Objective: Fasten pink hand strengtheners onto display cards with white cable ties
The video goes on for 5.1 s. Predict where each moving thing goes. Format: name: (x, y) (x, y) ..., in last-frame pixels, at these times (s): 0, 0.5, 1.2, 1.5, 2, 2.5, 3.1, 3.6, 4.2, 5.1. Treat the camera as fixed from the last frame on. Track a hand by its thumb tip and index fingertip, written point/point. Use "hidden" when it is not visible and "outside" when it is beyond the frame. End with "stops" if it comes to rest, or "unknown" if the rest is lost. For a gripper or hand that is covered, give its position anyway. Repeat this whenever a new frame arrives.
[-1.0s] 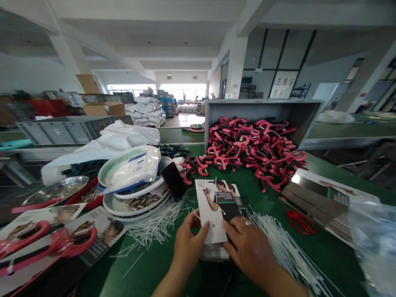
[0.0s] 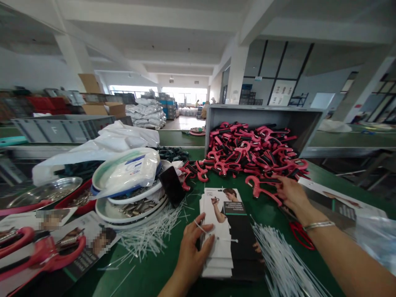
pink hand strengthener: (262, 194) (253, 203) (230, 188) (222, 219) (226, 220) stops
white cable tie: (205, 232) (206, 234) (206, 232) (199, 226) hidden hidden (235, 250) stops
white cable tie: hidden hidden hidden hidden (223, 211) (227, 211) (228, 216) stops
left hand: (210, 237)/(213, 227) (210, 237)/(212, 228) (211, 238)/(212, 228) (203, 234)/(201, 215) (224, 200)/(221, 195) (226, 211)/(230, 212) stops

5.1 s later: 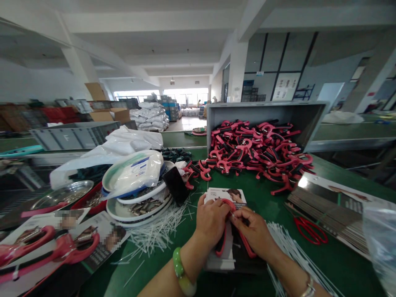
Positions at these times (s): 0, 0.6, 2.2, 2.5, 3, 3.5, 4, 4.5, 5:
white cable tie: (236, 245) (236, 245) (236, 245) (236, 245) hidden hidden hidden hidden (208, 233)
white cable tie: (231, 213) (232, 213) hidden (226, 206) hidden hidden hidden hidden hidden
left hand: (228, 209)/(231, 211) (228, 210)/(230, 211) (227, 206)/(227, 207) (226, 207)/(226, 209) (230, 214)/(230, 216) (224, 225)/(222, 210) (225, 215)/(223, 209) (225, 212)/(223, 211) (206, 236)/(207, 231)
right hand: (231, 215)/(232, 223) (232, 216)/(233, 223) (240, 213)/(239, 204) (229, 216)/(225, 207) (230, 219)/(227, 217) (228, 215)/(223, 218) (232, 220)/(226, 224) (234, 232)/(230, 237) (238, 246)/(234, 246)

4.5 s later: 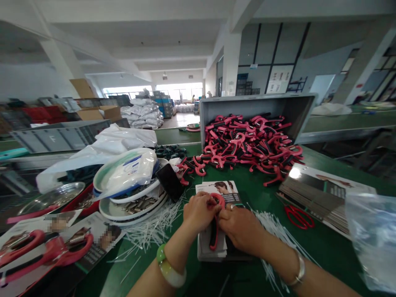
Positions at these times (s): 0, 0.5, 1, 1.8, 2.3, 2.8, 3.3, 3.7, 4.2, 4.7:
printed display card: (224, 221) (224, 221) (224, 221) (224, 221) (224, 221) (224, 221) (224, 221) (224, 221) (218, 215) (215, 215)
pink hand strengthener: (218, 208) (215, 211) (213, 211) (209, 208) (206, 209) (207, 208) (208, 207) (209, 205) stops
white cable tie: hidden (202, 226) (209, 220) (205, 217) (203, 217) (205, 217) (202, 217) (211, 216) (203, 218) (198, 217)
left hand: (219, 205)/(217, 205) (200, 229)/(201, 224) (201, 225)/(209, 216) (199, 223)/(203, 222) (199, 223)/(203, 221) (202, 225)/(206, 221) (204, 224)/(208, 224) (208, 229)/(207, 217) (202, 226)/(201, 215) (198, 223)/(199, 217)
right hand: (227, 224)/(224, 228) (231, 236)/(228, 237) (216, 224)/(216, 227) (208, 221)/(204, 212) (207, 221)/(206, 227) (209, 222)/(205, 227) (209, 219)/(205, 223) (217, 203)/(215, 205) (212, 220)/(204, 217) (199, 214)/(198, 221)

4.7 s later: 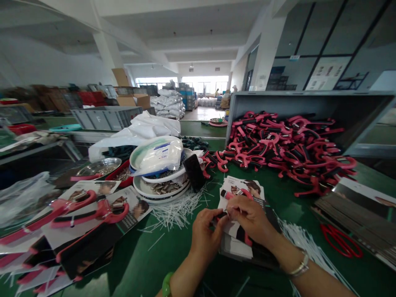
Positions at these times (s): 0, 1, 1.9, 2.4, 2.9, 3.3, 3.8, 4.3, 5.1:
printed display card: (246, 214) (250, 216) (259, 224) stops
pink hand strengthener: (236, 200) (238, 205) (241, 207) (245, 206) (245, 207) (246, 207) (247, 209) stops
red scissors: (340, 240) (340, 240) hidden hidden (281, 236) (279, 233) (279, 234) (279, 234) (264, 228)
white cable tie: (225, 212) (222, 213) (228, 217) hidden hidden hidden hidden hidden (232, 217)
white cable tie: hidden (236, 207) (238, 209) (247, 212) (247, 212) (246, 211) (245, 211) (244, 213) hidden
left hand: (224, 218)/(224, 213) (226, 214)/(222, 211) (227, 212)/(229, 211) (243, 217)/(244, 222) (243, 215)/(244, 221) (244, 215)/(244, 221) (242, 214)/(241, 221) (242, 216)/(242, 222) (231, 217)/(228, 214)
right hand: (229, 209)/(226, 216) (242, 229)/(236, 233) unknown

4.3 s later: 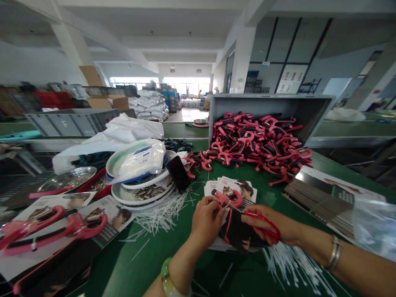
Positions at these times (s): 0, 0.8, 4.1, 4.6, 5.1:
pink hand strengthener: (228, 202) (227, 204) (73, 228) stops
red scissors: (254, 219) (242, 216) (295, 209) stops
white cable tie: hidden (214, 211) (45, 253) stops
left hand: (223, 209)/(223, 214) (213, 212)/(211, 209) (219, 215)/(207, 203) (220, 216)/(209, 208) unknown
right hand: (240, 217)/(247, 223) (234, 234)/(235, 220) unknown

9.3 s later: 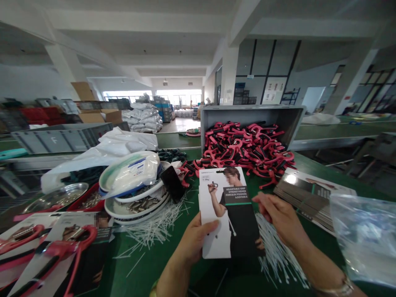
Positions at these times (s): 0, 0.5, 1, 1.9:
printed display card: (227, 212) (229, 219) (210, 215) (192, 213)
white cable tie: (231, 225) (228, 232) (203, 218) (196, 207)
left hand: (221, 223)/(218, 211) (217, 228)/(217, 216) (203, 220)/(209, 217) (194, 215)/(197, 212)

